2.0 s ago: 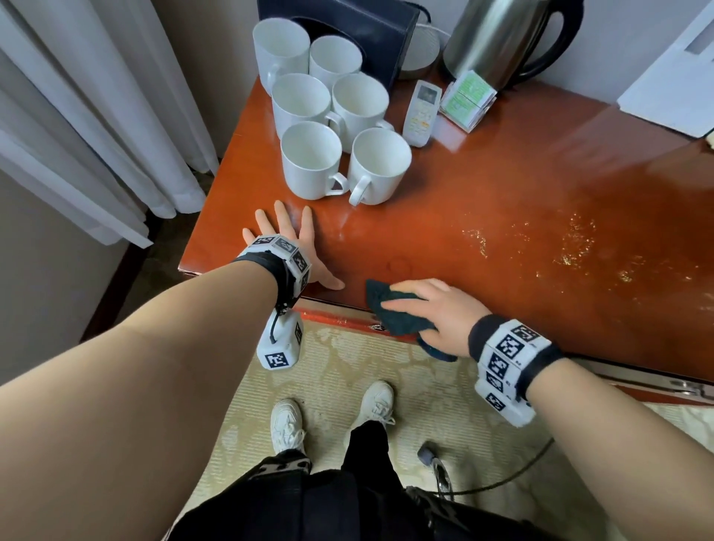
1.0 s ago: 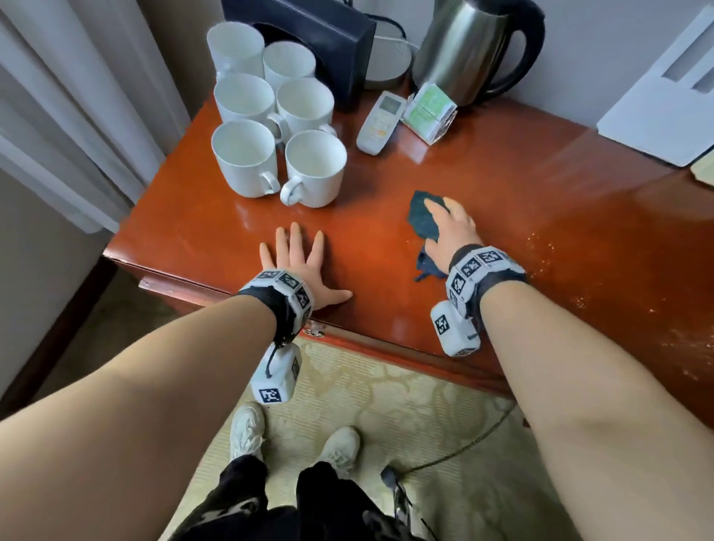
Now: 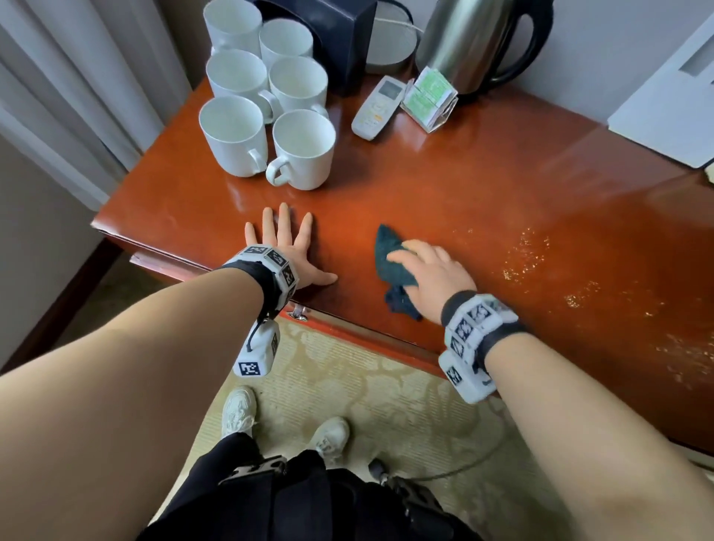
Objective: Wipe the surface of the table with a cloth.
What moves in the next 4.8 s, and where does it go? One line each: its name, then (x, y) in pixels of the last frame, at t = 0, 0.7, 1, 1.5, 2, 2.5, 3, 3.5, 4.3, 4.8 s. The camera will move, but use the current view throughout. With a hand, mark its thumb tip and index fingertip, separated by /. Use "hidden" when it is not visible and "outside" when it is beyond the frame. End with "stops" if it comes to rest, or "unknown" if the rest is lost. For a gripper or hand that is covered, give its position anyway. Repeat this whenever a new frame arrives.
dark teal cloth: (395, 268) (459, 320) (451, 274) (524, 314) (413, 313) (419, 323) (510, 335) (435, 289) (503, 245) (451, 202)
left hand: (338, 278)/(309, 213) (386, 272)/(371, 226) (395, 278)/(380, 229) (393, 277)/(379, 230) (373, 271)/(381, 235) (373, 272)/(380, 236) (373, 274)/(380, 240) (395, 273)/(395, 224) (404, 276)/(407, 207) (428, 241)/(416, 179)
right hand: (415, 277)/(388, 251) (469, 337)/(457, 304) (461, 283)/(452, 246) (541, 329)/(540, 298) (410, 347)/(395, 317) (404, 347)/(389, 317) (520, 335)/(510, 306) (430, 303)/(452, 263) (522, 274)/(510, 241) (481, 223)/(458, 189)

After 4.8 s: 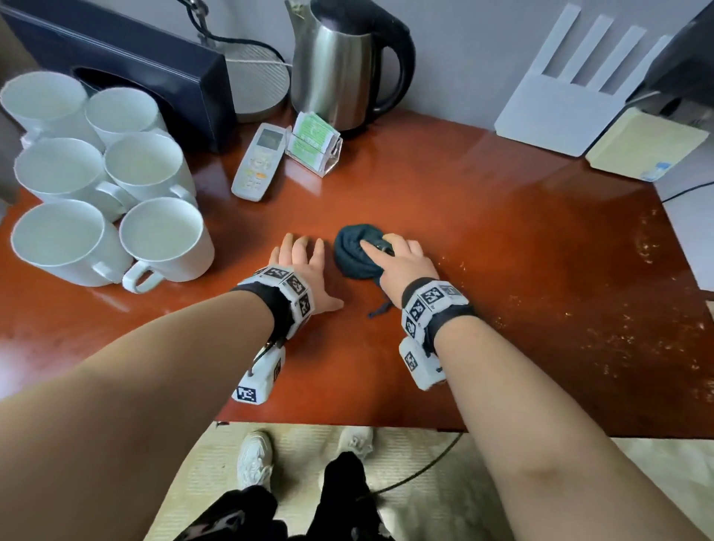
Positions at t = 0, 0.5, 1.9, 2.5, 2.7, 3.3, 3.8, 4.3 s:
dark teal cloth: (359, 252) (449, 219) (393, 188) (417, 212) (417, 221) (470, 298) (497, 323) (524, 329)
left hand: (344, 301)/(318, 235) (374, 275)/(335, 215) (372, 276)/(334, 214) (371, 276)/(334, 213) (372, 275)/(334, 212) (406, 305)/(388, 240) (430, 355)/(420, 281) (430, 355)/(421, 282)
right hand: (393, 270)/(363, 237) (471, 214)/(453, 193) (400, 191)/(389, 163) (434, 215)/(409, 204) (428, 252)/(404, 230) (507, 322)/(474, 295) (551, 315)/(525, 295) (507, 353)/(503, 321)

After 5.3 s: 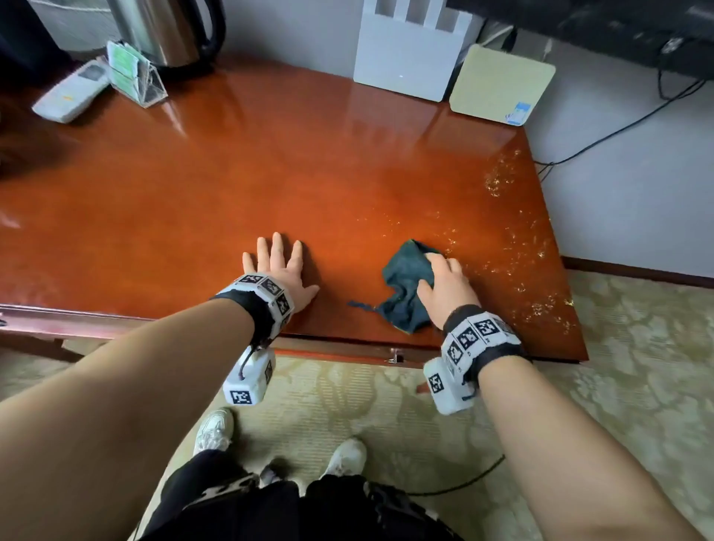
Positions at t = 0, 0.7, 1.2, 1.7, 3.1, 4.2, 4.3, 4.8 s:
dark teal cloth: (408, 283) (427, 285) (458, 302) (508, 319) (539, 278) (512, 283) (506, 279) (497, 254)
left hand: (319, 286)/(298, 241) (360, 290)/(342, 253) (385, 303)/(364, 257) (438, 316)/(421, 261) (456, 326)/(427, 252) (447, 318)/(427, 251) (441, 312)/(417, 244) (428, 303)/(388, 233)
right hand: (423, 277)/(425, 252) (444, 305)/(427, 280) (496, 324)/(462, 289) (540, 325)/(519, 293) (560, 298)/(547, 263) (503, 302)/(508, 271) (504, 295)/(506, 267) (510, 270)/(500, 241)

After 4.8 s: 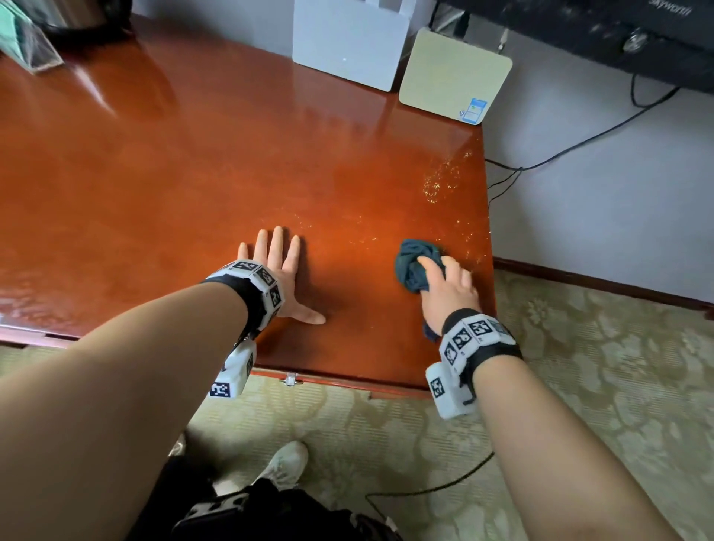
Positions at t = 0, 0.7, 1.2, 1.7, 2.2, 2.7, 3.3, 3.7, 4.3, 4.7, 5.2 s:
dark teal cloth: (417, 268) (424, 255) (403, 252) (366, 251) (292, 215) (259, 216) (352, 212) (477, 222) (423, 233) (449, 225) (414, 197)
left hand: (325, 319)/(294, 235) (325, 317)/(293, 235) (319, 315)/(295, 236) (249, 266)/(223, 188) (237, 265)/(224, 183) (236, 266)/(225, 184) (298, 249)/(264, 186) (356, 259)/(331, 198) (372, 252)/(351, 191) (393, 242)/(379, 182) (391, 240)/(366, 175)
right hand: (428, 287)/(423, 253) (435, 276)/(428, 247) (422, 249)/(426, 227) (364, 261)/(374, 239) (299, 229)/(302, 211) (273, 231)/(269, 212) (372, 222)/(364, 205) (494, 234)/(489, 221) (426, 230)/(422, 191) (456, 229)/(453, 207) (432, 193)/(406, 167)

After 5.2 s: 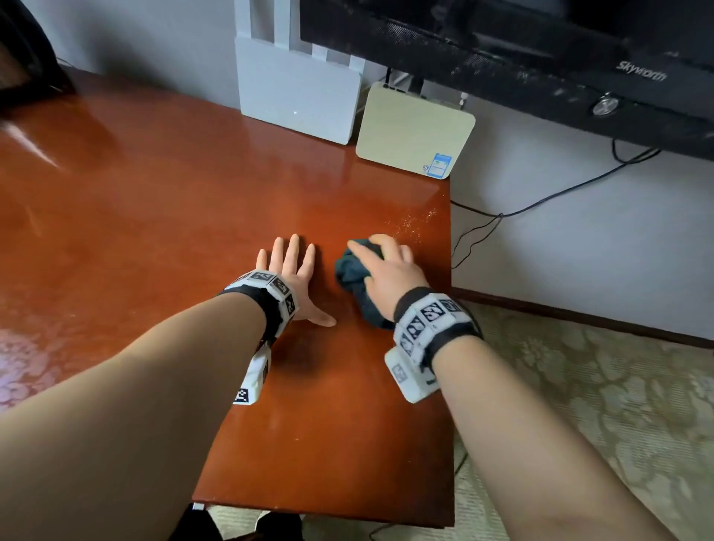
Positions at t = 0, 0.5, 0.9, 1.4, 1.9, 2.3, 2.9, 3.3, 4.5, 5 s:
dark teal cloth: (358, 277) (463, 285) (363, 251) (450, 226) (402, 274) (363, 210) (448, 236) (378, 194) (387, 247) (322, 236)
left hand: (334, 323)/(310, 245) (334, 324)/(310, 244) (333, 324)/(310, 244) (335, 324)/(312, 243) (335, 312)/(315, 240) (341, 265)/(313, 206) (340, 263)/(313, 204) (342, 263)/(314, 203) (265, 254)/(241, 202) (258, 261)/(240, 208)
right hand: (377, 273)/(350, 242) (478, 275)/(469, 253) (391, 252)/(362, 232) (462, 244)/(459, 215) (379, 303)/(391, 257) (375, 205)/(356, 182) (452, 222)/(456, 216) (371, 211)/(369, 189) (377, 255)/(390, 225) (330, 248)/(319, 237)

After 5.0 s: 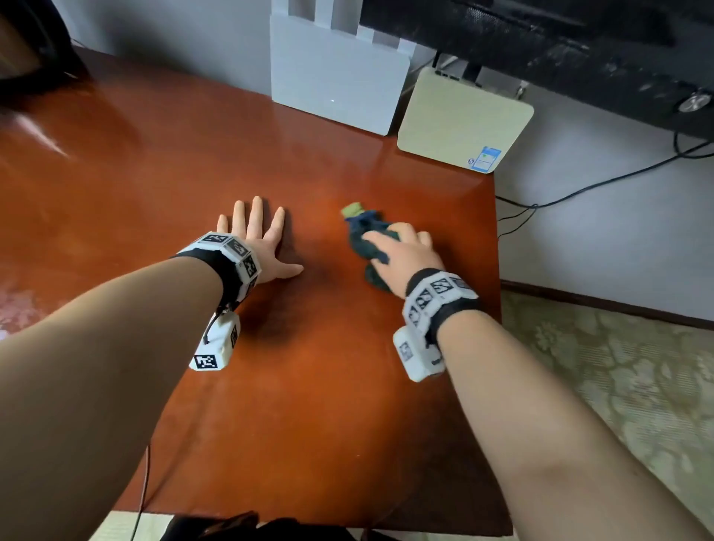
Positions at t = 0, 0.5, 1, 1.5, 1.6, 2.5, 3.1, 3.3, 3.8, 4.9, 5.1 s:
dark teal cloth: (369, 241) (474, 285) (318, 402) (466, 425) (439, 418) (143, 394) outside outside outside outside outside
left hand: (303, 268)/(280, 210) (309, 312)/(292, 250) (280, 383)/(276, 321) (245, 423)/(253, 359) (210, 421)/(207, 354) outside outside outside outside outside outside
right hand: (379, 254)/(365, 242) (481, 276)/(474, 254) (306, 445)/(296, 402) (461, 434)/(468, 399) (430, 427)/(456, 387) (139, 409)/(144, 354) outside outside outside outside outside

